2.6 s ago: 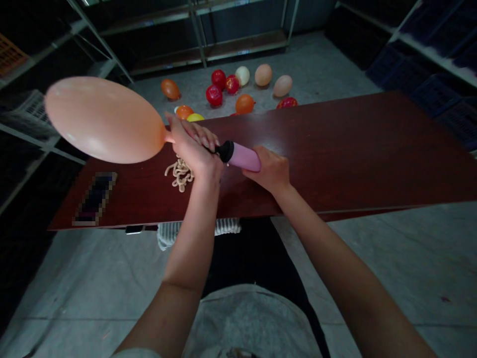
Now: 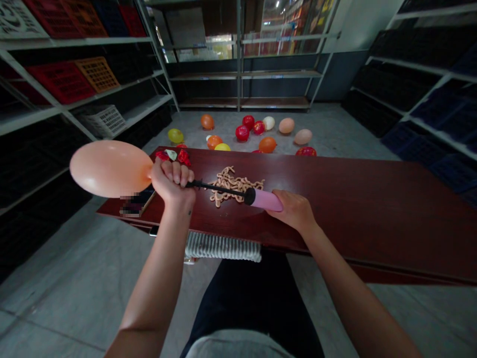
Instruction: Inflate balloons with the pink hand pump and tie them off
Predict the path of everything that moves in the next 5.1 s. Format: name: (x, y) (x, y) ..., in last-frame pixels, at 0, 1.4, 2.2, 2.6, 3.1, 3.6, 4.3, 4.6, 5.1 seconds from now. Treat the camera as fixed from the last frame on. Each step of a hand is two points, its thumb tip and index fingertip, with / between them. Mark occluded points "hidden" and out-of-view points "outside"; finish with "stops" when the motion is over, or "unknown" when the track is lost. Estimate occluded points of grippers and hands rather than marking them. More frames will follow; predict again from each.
peach balloon: (111, 168) (169, 163) (121, 139) (186, 125) (195, 151) (151, 163) (124, 130) (171, 112) (204, 136)
pink hand pump: (261, 199) (266, 194) (275, 193) (279, 188) (271, 190) (266, 197) (277, 193) (281, 188) (276, 187)
left hand: (163, 156)/(170, 179) (207, 155)/(214, 176) (174, 134)/(187, 162) (226, 134)/(239, 162) (231, 149)/(240, 172) (194, 152)/(205, 178) (179, 124)/(197, 158) (216, 122)/(229, 154) (238, 142)/(251, 167)
right hand: (269, 205)/(272, 196) (268, 202)/(275, 194) (272, 202)/(280, 191) (273, 200)/(282, 189) (270, 201)/(279, 191) (268, 205)/(276, 195) (273, 203)/(281, 191) stops

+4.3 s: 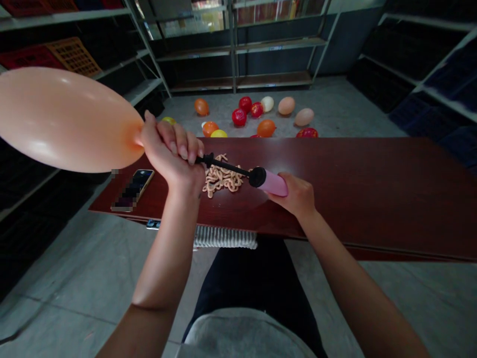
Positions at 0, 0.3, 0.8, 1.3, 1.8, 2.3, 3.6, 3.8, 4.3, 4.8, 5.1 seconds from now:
peach balloon: (67, 119) (124, 93) (180, 122) (144, 150) (76, 162) (119, 118) (112, 148) (71, 149) (129, 126) (179, 125) (162, 139)
pink hand pump: (268, 181) (273, 175) (269, 174) (261, 182) (257, 189) (268, 178) (261, 185) (259, 187) (267, 180) (269, 176) (263, 179)
left hand: (145, 109)/(172, 149) (191, 103)/(209, 142) (222, 126)/(238, 155) (191, 139)/(204, 166) (146, 139)/(161, 170) (176, 118)/(192, 147) (164, 133)/(188, 166) (138, 130)/(173, 167) (170, 122)/(204, 156) (214, 127)/(236, 158) (208, 134)/(223, 162)

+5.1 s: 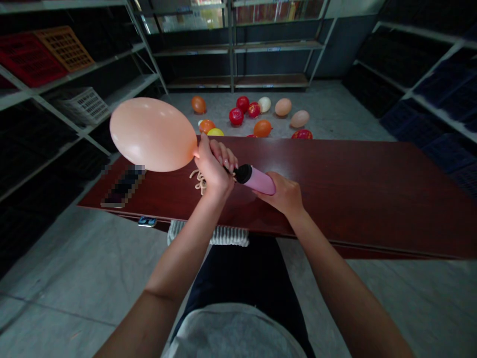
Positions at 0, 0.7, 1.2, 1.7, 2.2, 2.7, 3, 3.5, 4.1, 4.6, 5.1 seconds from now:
peach balloon: (153, 134) (85, 141) (119, 124) (150, 131) (134, 142) (126, 140) (160, 133) (165, 144) (109, 149) (175, 142) (120, 152)
left hand: (201, 131)/(215, 159) (163, 133)/(177, 166) (171, 122)/(194, 154) (201, 131)/(213, 160) (186, 132)/(202, 165) (181, 130)/(195, 162) (207, 131)/(216, 158) (204, 137)/(210, 160) (163, 139)/(168, 163) (216, 141)/(223, 161) (172, 144)/(177, 165)

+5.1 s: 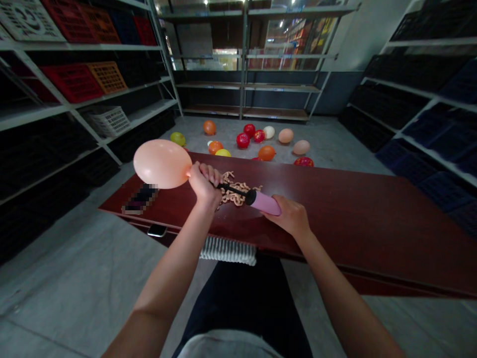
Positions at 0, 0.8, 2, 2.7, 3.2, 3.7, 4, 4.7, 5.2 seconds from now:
peach balloon: (162, 164) (180, 148) (142, 141) (190, 154) (124, 164) (181, 133) (210, 145) (109, 167) (172, 111)
pink hand pump: (262, 202) (270, 195) (270, 197) (267, 198) (259, 203) (275, 193) (272, 193) (260, 204) (277, 193)
left hand: (201, 162)/(205, 179) (216, 148)/(222, 167) (185, 139)/(197, 164) (228, 160)/(235, 181) (178, 157)/(181, 178) (227, 141)/(235, 166) (241, 156)/(247, 176) (173, 158)/(178, 180) (215, 126)/(226, 154)
right hand: (264, 210)/(271, 201) (269, 205)/(279, 196) (267, 207)/(276, 197) (264, 207)/(274, 199) (261, 212)/(269, 200) (271, 204)/(280, 195) (269, 203)/(279, 194) (261, 212)/(268, 199) (270, 204)/(280, 195)

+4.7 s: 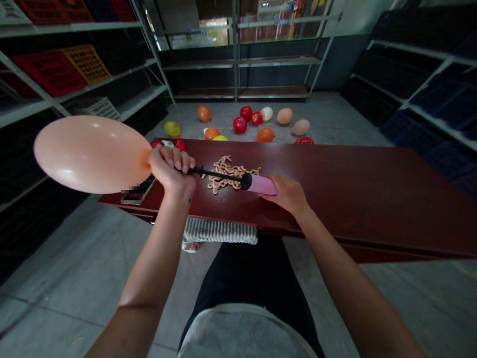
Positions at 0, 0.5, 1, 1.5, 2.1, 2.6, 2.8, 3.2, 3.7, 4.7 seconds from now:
peach balloon: (92, 154) (149, 83) (177, 130) (89, 135) (193, 58) (159, 133) (118, 120) (79, 110) (192, 75) (103, 122)
pink hand pump: (258, 184) (274, 172) (265, 176) (260, 181) (279, 169) (264, 176) (262, 179) (268, 176) (278, 170) (264, 178)
left hand: (163, 142)/(170, 165) (202, 101)/(217, 132) (217, 135)/(226, 157) (160, 127)/(170, 152) (246, 107)/(252, 133) (213, 135)/(217, 153) (178, 130)/(184, 151) (169, 112)/(180, 139) (246, 114)/(253, 141) (178, 126)/(184, 147)
right hand: (260, 193)/(267, 180) (269, 184)/(279, 175) (264, 188)/(273, 177) (262, 192)/(270, 179) (270, 181)/(282, 174) (264, 189)/(274, 178) (263, 191)/(272, 179) (266, 188)/(276, 176) (270, 183)/(281, 174) (264, 189)/(273, 179)

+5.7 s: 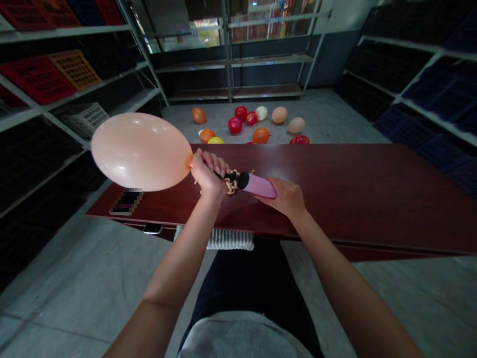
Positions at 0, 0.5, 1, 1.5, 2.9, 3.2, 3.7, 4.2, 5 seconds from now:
peach balloon: (142, 151) (82, 139) (181, 113) (122, 143) (146, 126) (132, 151) (168, 141) (157, 140) (161, 138)
pink hand pump: (255, 184) (259, 184) (265, 176) (257, 184) (257, 182) (256, 184) (260, 180) stops
left hand: (200, 147)/(209, 169) (171, 132)/(184, 158) (227, 131)/(237, 154) (194, 139)/(202, 164) (208, 139)/(218, 164) (197, 142)/(208, 168) (215, 139)/(226, 162) (211, 140)/(220, 163) (209, 136)/(221, 159)

